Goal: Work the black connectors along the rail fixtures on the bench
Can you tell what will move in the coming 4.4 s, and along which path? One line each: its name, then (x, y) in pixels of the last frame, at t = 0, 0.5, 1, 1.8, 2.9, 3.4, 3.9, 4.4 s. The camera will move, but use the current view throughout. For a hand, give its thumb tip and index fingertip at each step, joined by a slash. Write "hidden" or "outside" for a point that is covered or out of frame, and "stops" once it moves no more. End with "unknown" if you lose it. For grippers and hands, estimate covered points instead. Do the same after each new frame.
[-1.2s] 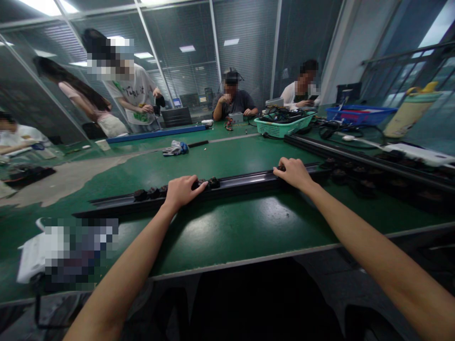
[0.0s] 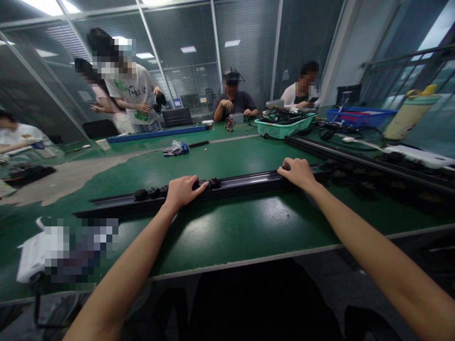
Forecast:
black connector: (287, 168) (289, 167) (292, 166) (295, 166) (299, 166) (300, 165) stops
right hand: (279, 168)/(283, 170) (282, 167)/(286, 170) (284, 167)/(289, 169) (287, 167)/(295, 168) (290, 166)/(298, 165) (292, 165)/(300, 165) stops

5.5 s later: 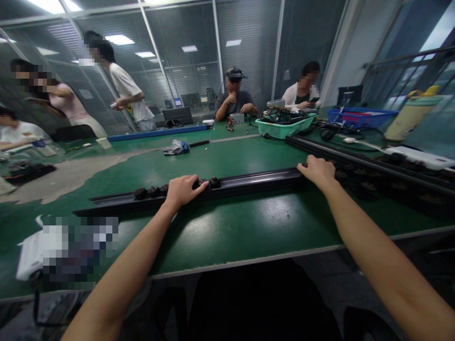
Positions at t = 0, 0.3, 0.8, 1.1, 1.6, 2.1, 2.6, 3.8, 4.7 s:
black connector: (308, 165) (309, 165) (310, 165) (310, 164) (312, 164) (318, 164) (320, 163) (325, 163) (324, 167)
right hand: (299, 164)/(308, 165) (299, 164)/(308, 165) (301, 164)/(309, 165) (301, 164)/(310, 165) (304, 163)/(313, 165) (308, 163)/(318, 163) (308, 163)/(320, 164) (318, 163)/(332, 160) (331, 157)/(342, 154)

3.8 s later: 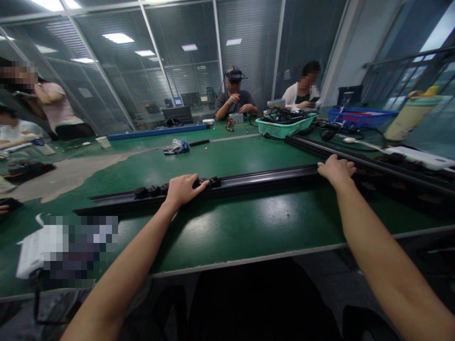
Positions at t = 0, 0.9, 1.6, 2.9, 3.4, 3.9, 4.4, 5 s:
black connector: (141, 192) (141, 192) (141, 192) (141, 192) (144, 192) (147, 192) (150, 191) (168, 190)
black connector: (154, 190) (154, 190) (154, 190) (154, 190) (157, 190) (160, 189) (163, 189) (180, 188)
black connector: (165, 189) (165, 189) (165, 189) hidden (168, 189) (168, 189) (175, 188) (195, 186)
black connector: hidden hidden hidden hidden (179, 187) (179, 187) (188, 186) (206, 184)
black connector: hidden hidden hidden hidden (192, 186) (192, 186) (199, 184) (218, 182)
black connector: (204, 181) (204, 181) (204, 181) (204, 181) (204, 181) (204, 181) (211, 183) (229, 180)
left hand: (208, 182)/(197, 186) (208, 182)/(197, 186) (208, 182)/(197, 186) (206, 183)/(194, 184) (171, 172)/(165, 181) (170, 175)/(165, 186) (169, 174)/(162, 187) (196, 178)/(189, 182)
right hand: (318, 163)/(332, 160) (331, 156)/(342, 154) (322, 159)/(320, 159) (281, 165)/(283, 169) (281, 165)/(284, 170) (282, 165)/(284, 169) (262, 172)/(261, 172) (239, 192)/(231, 177)

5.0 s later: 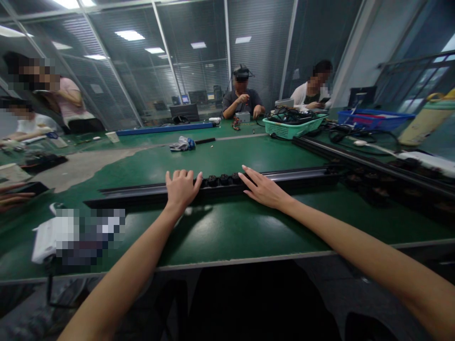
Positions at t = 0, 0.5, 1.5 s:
left hand: (202, 175)/(195, 179) (232, 198)/(236, 177) (234, 199)/(237, 175)
right hand: (245, 191)/(237, 175) (247, 186)/(238, 175) (248, 178)/(241, 178)

